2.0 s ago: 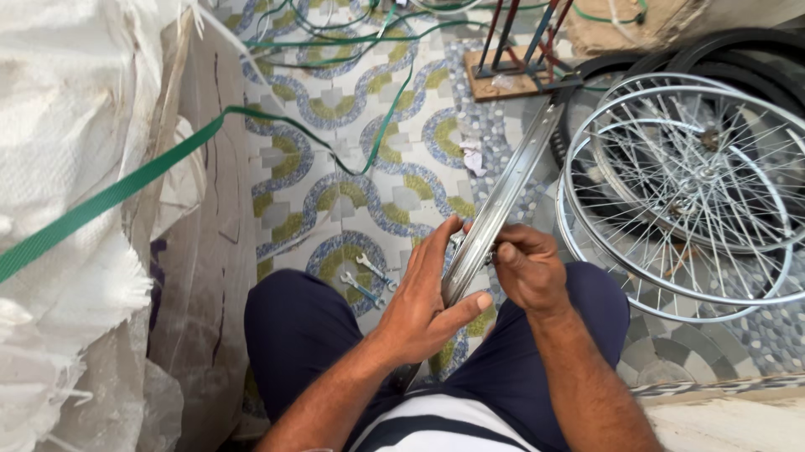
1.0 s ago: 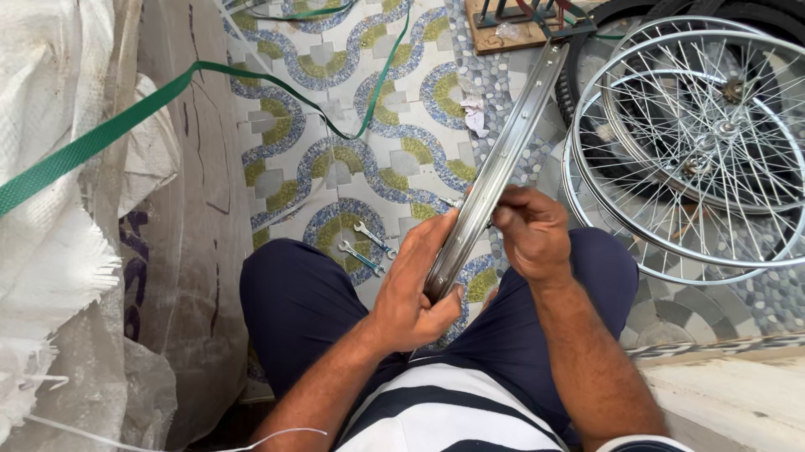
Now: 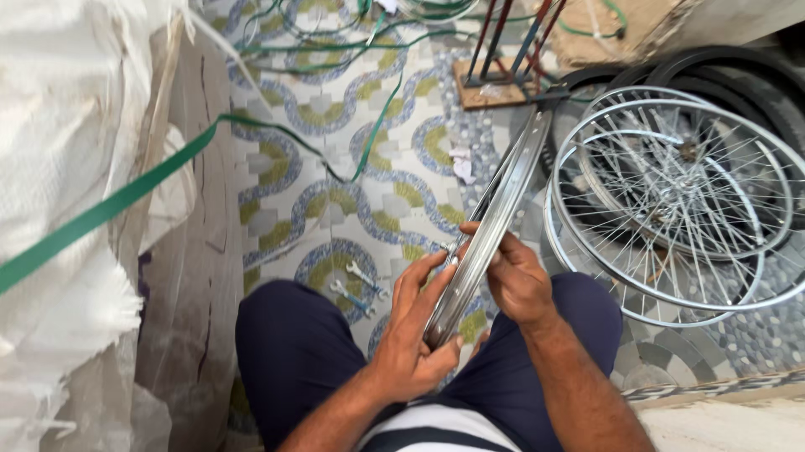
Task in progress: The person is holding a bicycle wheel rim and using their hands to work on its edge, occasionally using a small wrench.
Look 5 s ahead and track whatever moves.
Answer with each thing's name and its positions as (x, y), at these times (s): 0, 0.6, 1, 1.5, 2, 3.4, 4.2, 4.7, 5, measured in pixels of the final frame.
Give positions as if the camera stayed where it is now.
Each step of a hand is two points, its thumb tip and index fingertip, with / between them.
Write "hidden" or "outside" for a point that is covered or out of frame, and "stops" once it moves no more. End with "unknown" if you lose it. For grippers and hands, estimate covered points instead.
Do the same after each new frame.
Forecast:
left hand: (452, 344)/(449, 265) (451, 342)/(445, 266) (455, 340)/(451, 270) (455, 336)/(447, 268) (444, 347)/(440, 274) (448, 353)/(445, 283) stops
right hand: (491, 255)/(468, 233) (492, 268)/(485, 267) (492, 274)/(463, 247) (453, 262)/(453, 236) (482, 278)/(455, 251) (491, 277)/(470, 252) (474, 296)/(464, 257) (481, 274)/(475, 253) (465, 276)/(467, 251)

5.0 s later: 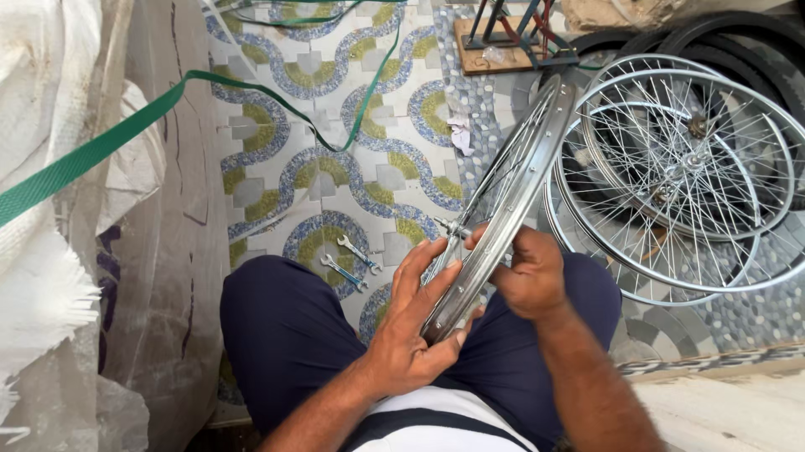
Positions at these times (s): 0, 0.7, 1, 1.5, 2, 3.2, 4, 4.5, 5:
silver spoked bicycle wheel: (502, 213) (495, 209) (511, 222) (495, 229) (505, 231) stops
small round metal spoke wrench: hidden hidden (550, 217) (536, 232) (523, 246) hidden hidden hidden hidden
left hand: (454, 338)/(454, 266) (493, 266)/(481, 174) (465, 324)/(462, 259) (437, 357)/(427, 314) (437, 361)/(431, 316) stops
right hand: (473, 262)/(475, 233) (490, 252)/(491, 231) (555, 230)/(561, 215) (518, 222)/(499, 214) (484, 218)/(516, 236) (502, 254)/(495, 211) (520, 239)/(498, 208) (499, 246)/(506, 224) (523, 233)/(501, 220)

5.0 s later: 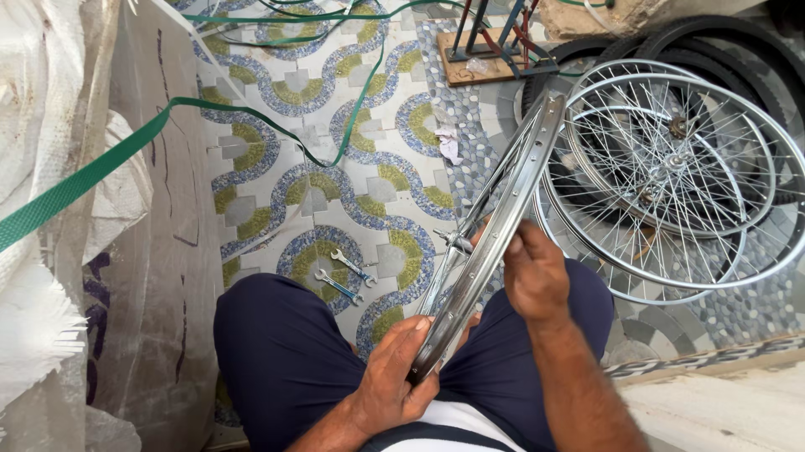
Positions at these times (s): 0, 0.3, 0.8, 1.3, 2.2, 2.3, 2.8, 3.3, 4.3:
silver spoked bicycle wheel: (493, 236) (494, 236) (499, 238) (505, 242) (501, 222) (501, 223) (488, 222) (494, 215) (498, 224)
left hand: (430, 367)/(423, 321) (429, 368)/(424, 324) (434, 369)/(427, 328) (434, 376)/(430, 332) (456, 338)/(449, 276) (469, 325)/(460, 246) (438, 338)/(441, 257) (456, 337)/(448, 251) (452, 347)/(435, 296)
right hand: (511, 240)/(489, 227) (485, 247)/(492, 224) (517, 248)/(492, 222) (479, 252)/(513, 243) (534, 169)/(514, 174) (552, 168)/(534, 162) (473, 288)/(483, 270) (467, 282)/(463, 241) (552, 184)/(541, 188)

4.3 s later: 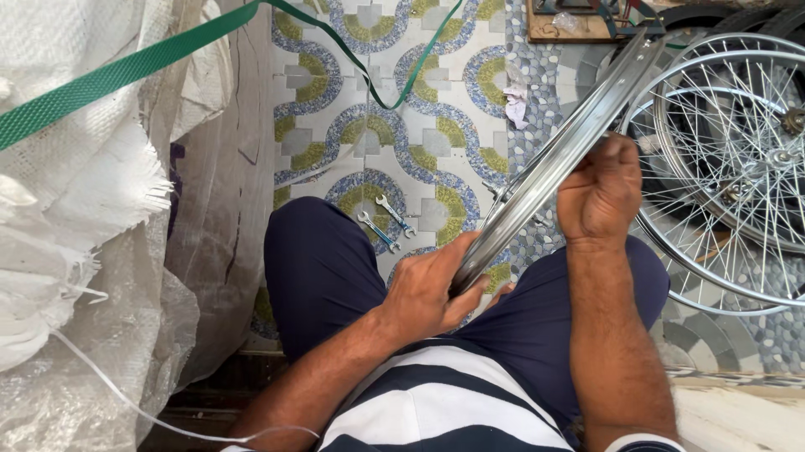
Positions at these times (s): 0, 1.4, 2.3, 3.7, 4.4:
small round metal spoke wrench: hidden (537, 214) hidden (584, 177) hidden
left hand: (481, 283)/(473, 231) (461, 283)/(461, 224) (459, 284)/(459, 224) (458, 285)/(458, 230) (486, 269)/(477, 212)
right hand: (610, 143)/(597, 147) (488, 200)/(515, 178) (500, 215)/(512, 191) (583, 192)/(591, 182) (523, 220)/(518, 198)

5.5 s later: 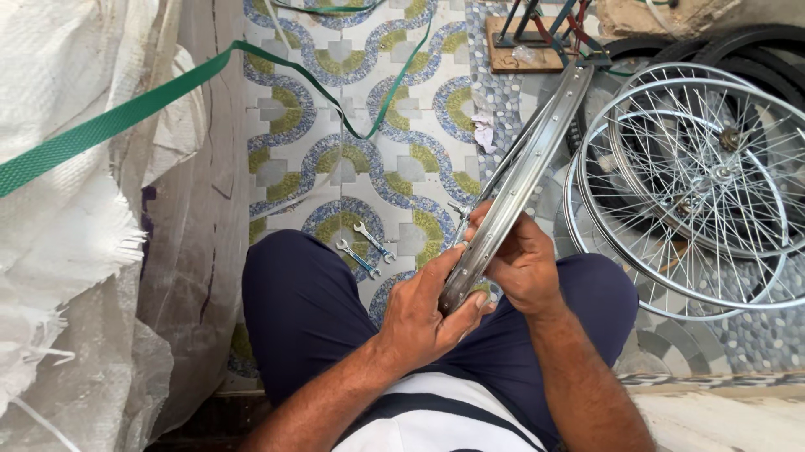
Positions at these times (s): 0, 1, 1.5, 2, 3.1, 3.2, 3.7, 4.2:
small round metal spoke wrench: hidden hidden hidden (502, 248) (496, 247) (499, 245) (488, 236) hidden
left hand: (485, 301)/(461, 247) (494, 286)/(481, 228) (489, 287)/(469, 222) (487, 287)/(464, 213) (473, 286)/(458, 210) (473, 287)/(458, 210) (474, 292)/(464, 211) (476, 300)/(460, 212)
right hand: (475, 263)/(484, 220) (486, 240)/(482, 224) (482, 246)/(494, 229) (476, 251)/(477, 237) (483, 256)/(505, 242) (481, 257)/(507, 244) (468, 258)/(494, 220) (489, 225)/(470, 215)

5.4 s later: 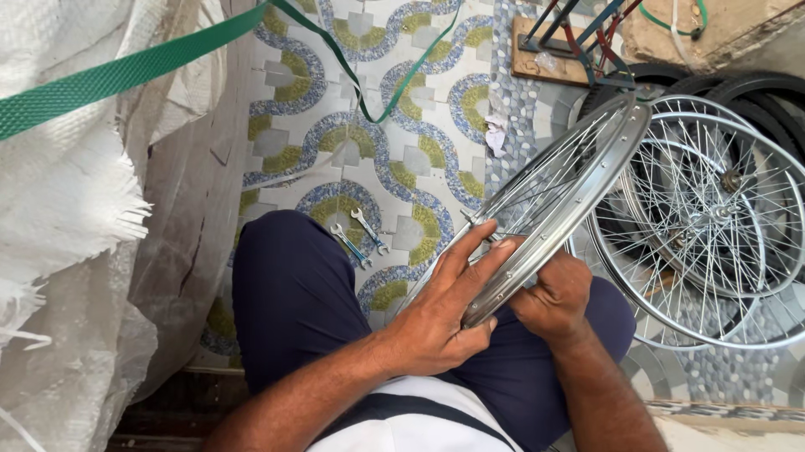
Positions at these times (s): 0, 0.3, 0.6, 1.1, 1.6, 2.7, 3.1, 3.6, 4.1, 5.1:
silver spoked bicycle wheel: (547, 213) (548, 214) (552, 217) (555, 215) (554, 226) (566, 225) (560, 232) (557, 225) (555, 218) (560, 217)
left hand: (486, 328)/(504, 243) (489, 325)/(505, 242) (490, 325)/(509, 245) (491, 329)/(510, 248) (483, 343)/(490, 265) (503, 331)/(526, 247) (521, 350)/(518, 252) (524, 355)/(519, 249) (518, 330)/(528, 235) (535, 326)/(525, 223)
right hand: (494, 271)/(505, 242) (497, 273)/(504, 244) (499, 268)/(508, 242) (500, 273)/(509, 244) (505, 281)/(509, 255) (550, 300)/(560, 276) (505, 266)/(491, 260) (494, 281)/(521, 269) (522, 254)/(506, 243) (509, 267)/(528, 265)

